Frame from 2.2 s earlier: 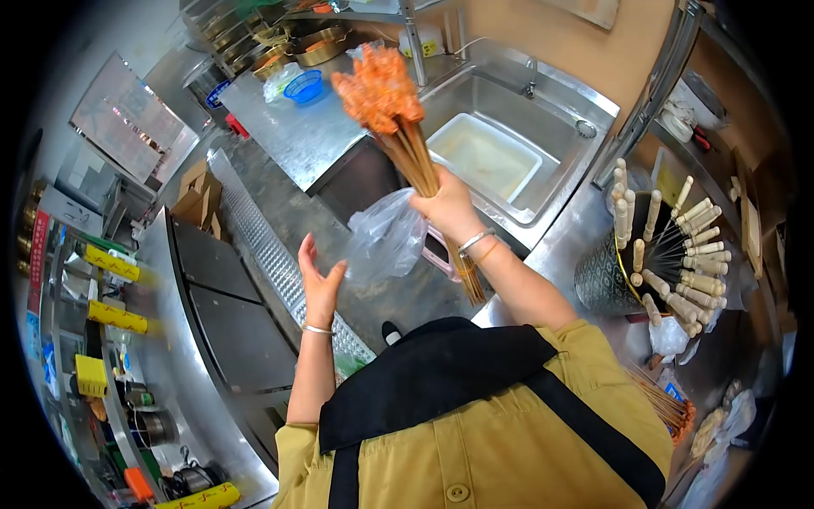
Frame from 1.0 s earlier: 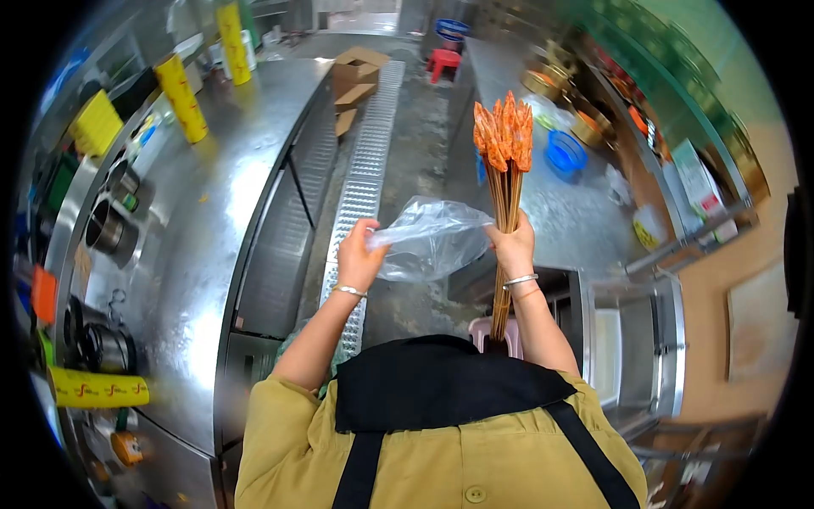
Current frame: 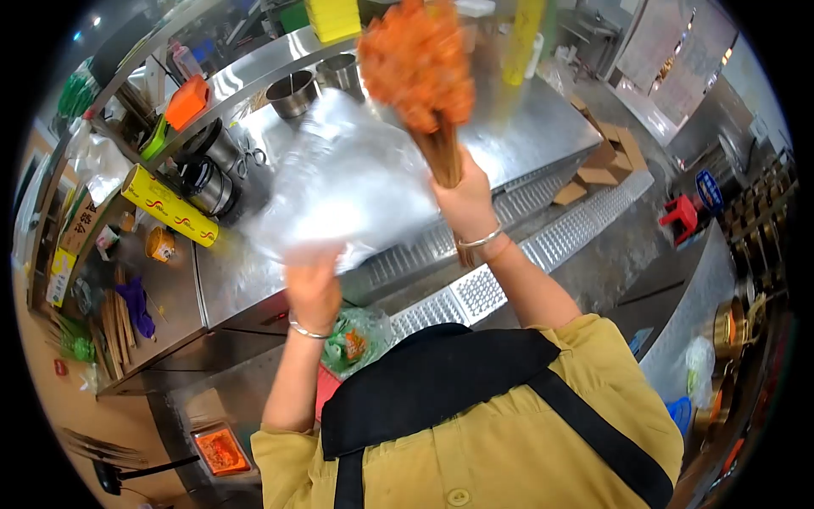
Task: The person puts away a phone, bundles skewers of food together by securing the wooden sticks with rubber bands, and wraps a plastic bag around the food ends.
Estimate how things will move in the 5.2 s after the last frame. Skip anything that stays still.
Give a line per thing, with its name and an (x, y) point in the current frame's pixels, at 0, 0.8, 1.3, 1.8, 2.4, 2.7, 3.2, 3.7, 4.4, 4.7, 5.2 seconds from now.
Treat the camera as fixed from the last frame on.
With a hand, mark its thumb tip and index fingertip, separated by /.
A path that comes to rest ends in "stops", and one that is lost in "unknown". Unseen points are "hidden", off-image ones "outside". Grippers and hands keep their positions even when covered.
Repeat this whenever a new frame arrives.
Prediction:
bundle of orange meat skewers: (436, 140) (395, 129) (400, 155) (421, 182) (387, 179) (370, 193) (332, 205) (325, 224) (321, 217) (321, 212) (319, 197)
clear plastic bag: (343, 185) (343, 167) (351, 159) (357, 168) (345, 170) (333, 169) (311, 194) (299, 200) (296, 204) (296, 194) (310, 154)
left hand: (325, 264)/(333, 246) (313, 181)/(320, 181) (309, 182)/(323, 181) (323, 184)/(336, 185) (343, 197)/(335, 191) (323, 192)/(320, 191) (329, 243)/(329, 243) (325, 230)/(324, 239) (310, 225)/(325, 217) (321, 210)/(328, 211) (327, 214)/(305, 204)
right hand: (428, 173)/(442, 160) (398, 152)/(407, 143) (436, 179)/(424, 159) (449, 195)/(437, 176) (401, 200)/(399, 194) (385, 211)/(377, 196) (330, 221)/(331, 204) (332, 170)/(331, 156) (332, 215)/(335, 214) (327, 190)/(331, 191) (291, 184)/(285, 189)

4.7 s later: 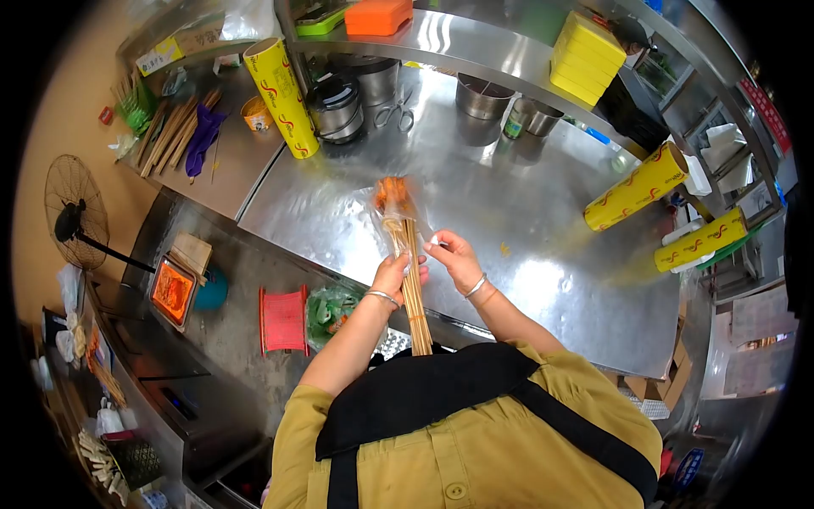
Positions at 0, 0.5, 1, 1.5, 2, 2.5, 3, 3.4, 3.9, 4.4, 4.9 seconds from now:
bundle of orange meat skewers: (407, 248) (417, 239) (431, 255) (411, 241) (394, 255) (394, 267) (397, 265) (393, 264) (387, 269) (386, 274) (390, 280)
clear plastic bag: (399, 214) (445, 194) (467, 213) (436, 184) (415, 211) (415, 223) (416, 223) (411, 223) stops
left hand: (408, 247)/(415, 251) (409, 260)/(398, 233) (417, 280)/(421, 244) (390, 256)/(405, 273) (377, 256)/(397, 271) (374, 268)/(379, 270) (385, 253)/(388, 232) (381, 251)/(382, 227) (388, 253)/(389, 232) (389, 256)/(387, 242) (392, 256)/(383, 244)
right hand: (427, 245)/(430, 248) (401, 209)/(393, 205) (370, 221)/(386, 207) (430, 252)/(418, 237) (426, 248)/(423, 253) (402, 259)/(414, 266) (404, 262)/(410, 262) (406, 260)/(403, 256) (399, 257)/(398, 255) (397, 268)/(392, 256) (403, 257)/(404, 254)

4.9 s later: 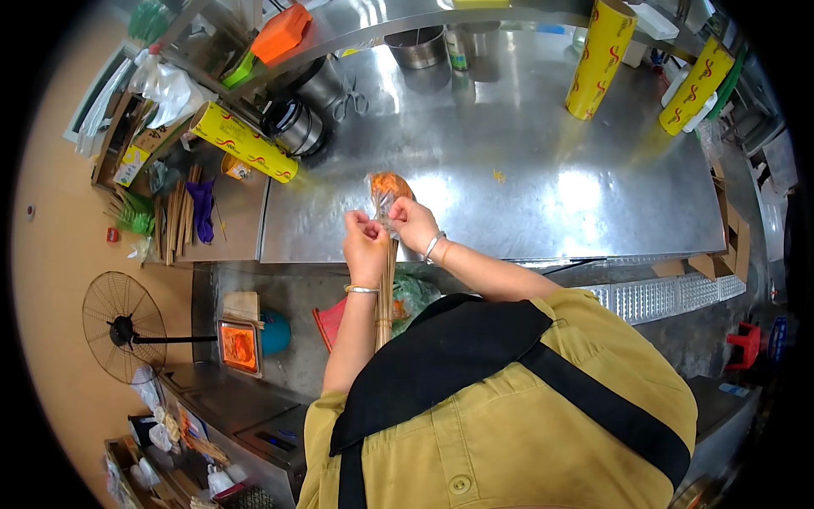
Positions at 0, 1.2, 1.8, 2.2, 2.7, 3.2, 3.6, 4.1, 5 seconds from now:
bundle of orange meat skewers: (389, 248) (386, 244) (396, 246) (393, 248) (402, 245) (404, 245) (407, 250) (405, 251) (366, 207)
clear plastic bag: (388, 195) (389, 188) (396, 194) (394, 195) (404, 190) (405, 189) (405, 190) (410, 194) (339, 141)
left hand: (380, 227)/(366, 220) (382, 243)/(390, 233) (393, 238)/(405, 234) (386, 233)/(402, 237) (397, 232)/(409, 239) (397, 235)/(410, 241) (400, 236)/(412, 241) (399, 225)/(419, 241) (340, 187)/(372, 193)
right hand: (393, 223)/(393, 220) (387, 215)/(390, 220) (396, 220)/(398, 226) (399, 232)/(404, 234) (406, 228)/(411, 221) (411, 217)/(413, 216) (407, 215)/(405, 211) (409, 232)/(410, 226) (384, 256)/(387, 254)

